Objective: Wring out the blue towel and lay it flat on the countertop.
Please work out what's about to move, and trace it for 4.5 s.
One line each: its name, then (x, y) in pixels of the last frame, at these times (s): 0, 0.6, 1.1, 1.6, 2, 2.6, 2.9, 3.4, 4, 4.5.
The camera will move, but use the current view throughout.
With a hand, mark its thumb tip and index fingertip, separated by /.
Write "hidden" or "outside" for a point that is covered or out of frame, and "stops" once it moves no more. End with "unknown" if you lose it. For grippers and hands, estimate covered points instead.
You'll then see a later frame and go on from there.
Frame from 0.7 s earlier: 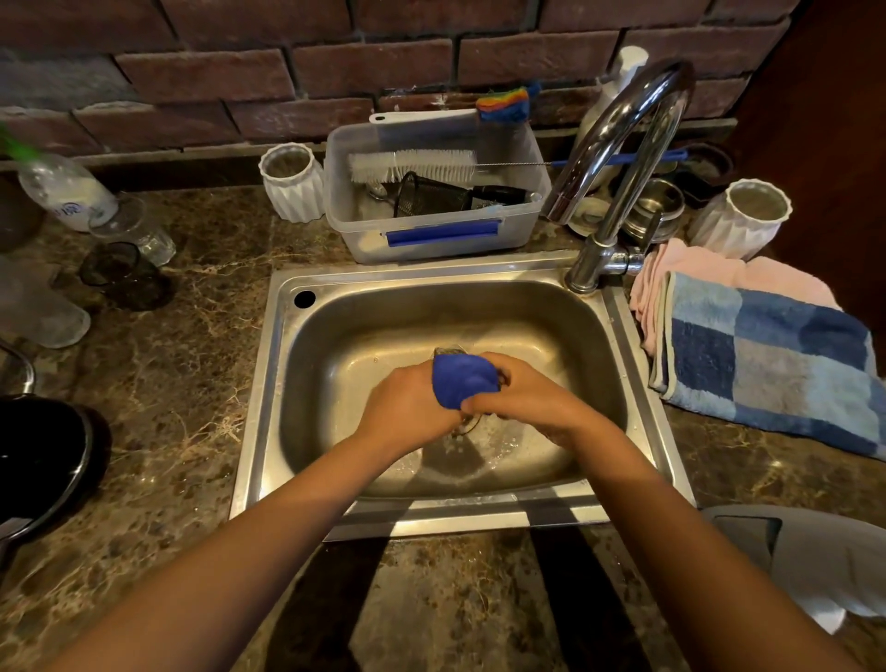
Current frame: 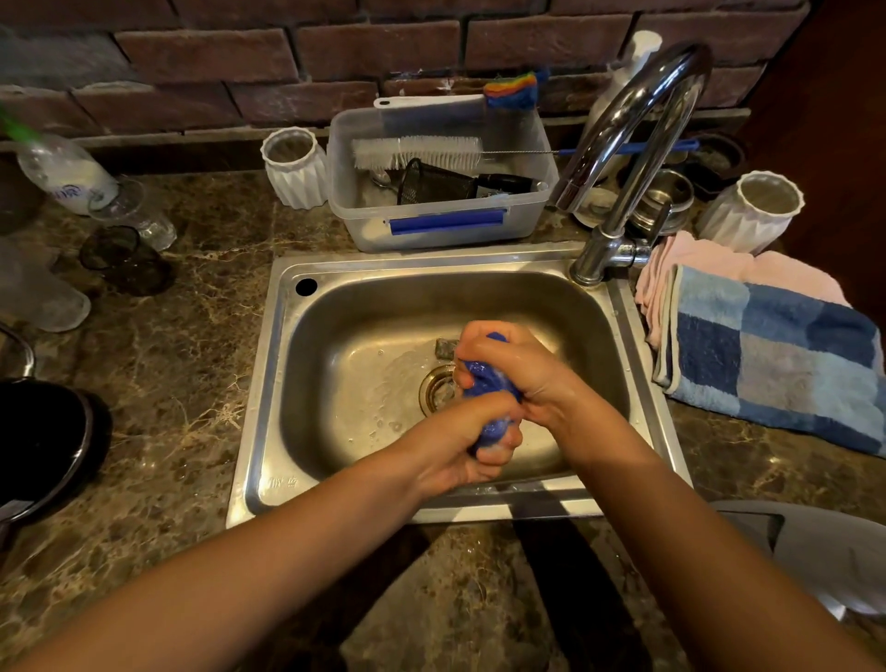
blue towel: (489, 392) (484, 411) (471, 406) (465, 376) (478, 400) (440, 399) (463, 450) (455, 541) (457, 556) (454, 555)
left hand: (524, 416)/(509, 423) (514, 427)/(507, 435) (500, 431)/(487, 429) (449, 376)/(453, 354) (463, 389)/(451, 374) (433, 382)/(415, 364) (448, 462)/(440, 389) (425, 562)/(422, 490) (445, 600)/(445, 524) (442, 600)/(444, 523)
right hand: (450, 355)/(471, 361) (460, 372)/(469, 380) (449, 363)/(463, 365) (482, 382)/(476, 335) (490, 395)/(503, 326) (466, 434)/(459, 408) (490, 436)/(484, 430) (487, 544)/(486, 534) (467, 599)/(475, 526) (464, 592)/(471, 523)

